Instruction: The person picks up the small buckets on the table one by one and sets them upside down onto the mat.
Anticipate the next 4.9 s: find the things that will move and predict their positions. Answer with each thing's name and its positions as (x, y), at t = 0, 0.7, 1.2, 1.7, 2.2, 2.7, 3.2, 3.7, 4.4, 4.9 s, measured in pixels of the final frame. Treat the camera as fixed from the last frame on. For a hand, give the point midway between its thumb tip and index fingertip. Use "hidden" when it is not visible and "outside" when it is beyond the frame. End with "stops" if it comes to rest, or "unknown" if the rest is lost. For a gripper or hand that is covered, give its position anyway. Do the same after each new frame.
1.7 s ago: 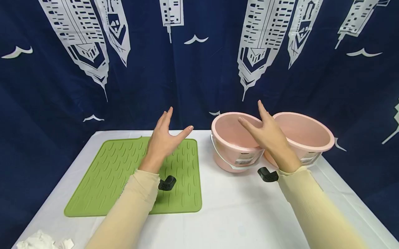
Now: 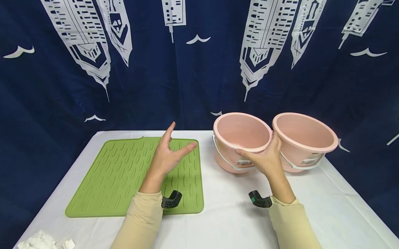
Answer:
pink plastic bucket: (241, 142) (241, 142) (240, 141) (233, 141) (227, 143) (224, 147) (223, 153) (220, 157) (220, 156) (218, 155)
right hand: (261, 137) (259, 138) (255, 138) (256, 138) (254, 140) (253, 144) (253, 147) (251, 150) (253, 149) (250, 152)

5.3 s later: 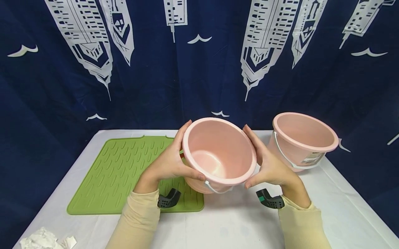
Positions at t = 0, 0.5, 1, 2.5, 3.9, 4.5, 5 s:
pink plastic bucket: (218, 156) (218, 154) (222, 147) (220, 139) (223, 162) stops
left hand: (201, 146) (201, 146) (198, 146) (197, 141) (210, 147) (215, 145) (215, 145)
right hand: (250, 154) (250, 155) (256, 147) (267, 141) (255, 151) (237, 160) (233, 162)

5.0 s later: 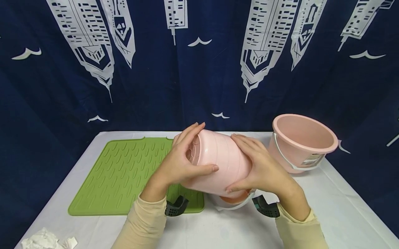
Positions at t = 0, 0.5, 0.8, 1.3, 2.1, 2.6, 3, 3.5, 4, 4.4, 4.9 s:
pink plastic bucket: (221, 165) (221, 156) (222, 149) (219, 150) (223, 154) (223, 152) (210, 141) (166, 121) (117, 125) (113, 132) (114, 138)
left hand: (215, 146) (200, 138) (194, 138) (198, 138) (209, 148) (209, 148) (199, 138) (157, 120) (113, 117) (108, 121) (111, 133)
right hand: (233, 162) (240, 155) (246, 151) (241, 152) (246, 151) (249, 148) (254, 146) (253, 146) unknown

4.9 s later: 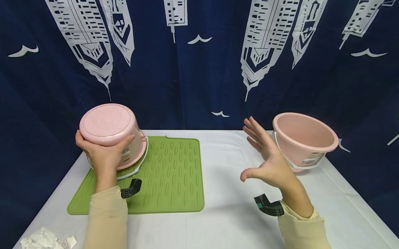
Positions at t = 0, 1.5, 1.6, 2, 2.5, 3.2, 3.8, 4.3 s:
pink plastic bucket: (113, 137) (112, 146) stops
left hand: (110, 132) (106, 134) (107, 133) (123, 122) (154, 129) (165, 135) (168, 137) (169, 138)
right hand: (250, 147) (250, 145) (251, 144) (266, 135) (293, 129) (320, 137) (320, 141) (319, 141)

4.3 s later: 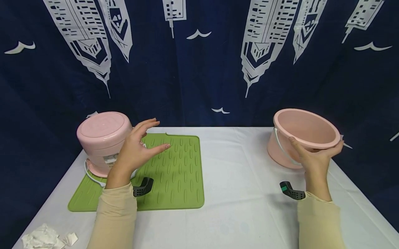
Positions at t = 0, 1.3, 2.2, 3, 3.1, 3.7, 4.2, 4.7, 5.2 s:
pink plastic bucket: (303, 138) (301, 139) (273, 127) (242, 133) (239, 134) (224, 142) (215, 147) (215, 150) (215, 153)
right hand: (321, 138) (319, 136) (298, 126) (271, 130) (268, 131) (253, 139) (247, 143) (248, 145) (245, 153)

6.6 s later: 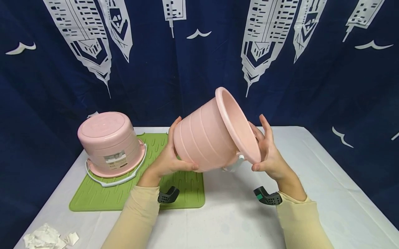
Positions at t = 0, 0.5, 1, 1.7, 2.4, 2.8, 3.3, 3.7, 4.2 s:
pink plastic bucket: (216, 133) (214, 137) (224, 152) (225, 163) (223, 155) (222, 150) (216, 148) stops
left hand: (192, 140) (193, 136) (205, 142) (215, 144) (187, 130) (192, 135) (202, 138) (205, 142) (206, 141)
right hand: (261, 137) (261, 142) (263, 143) (245, 152) (239, 150) (241, 148) (240, 148) (241, 145) (242, 143)

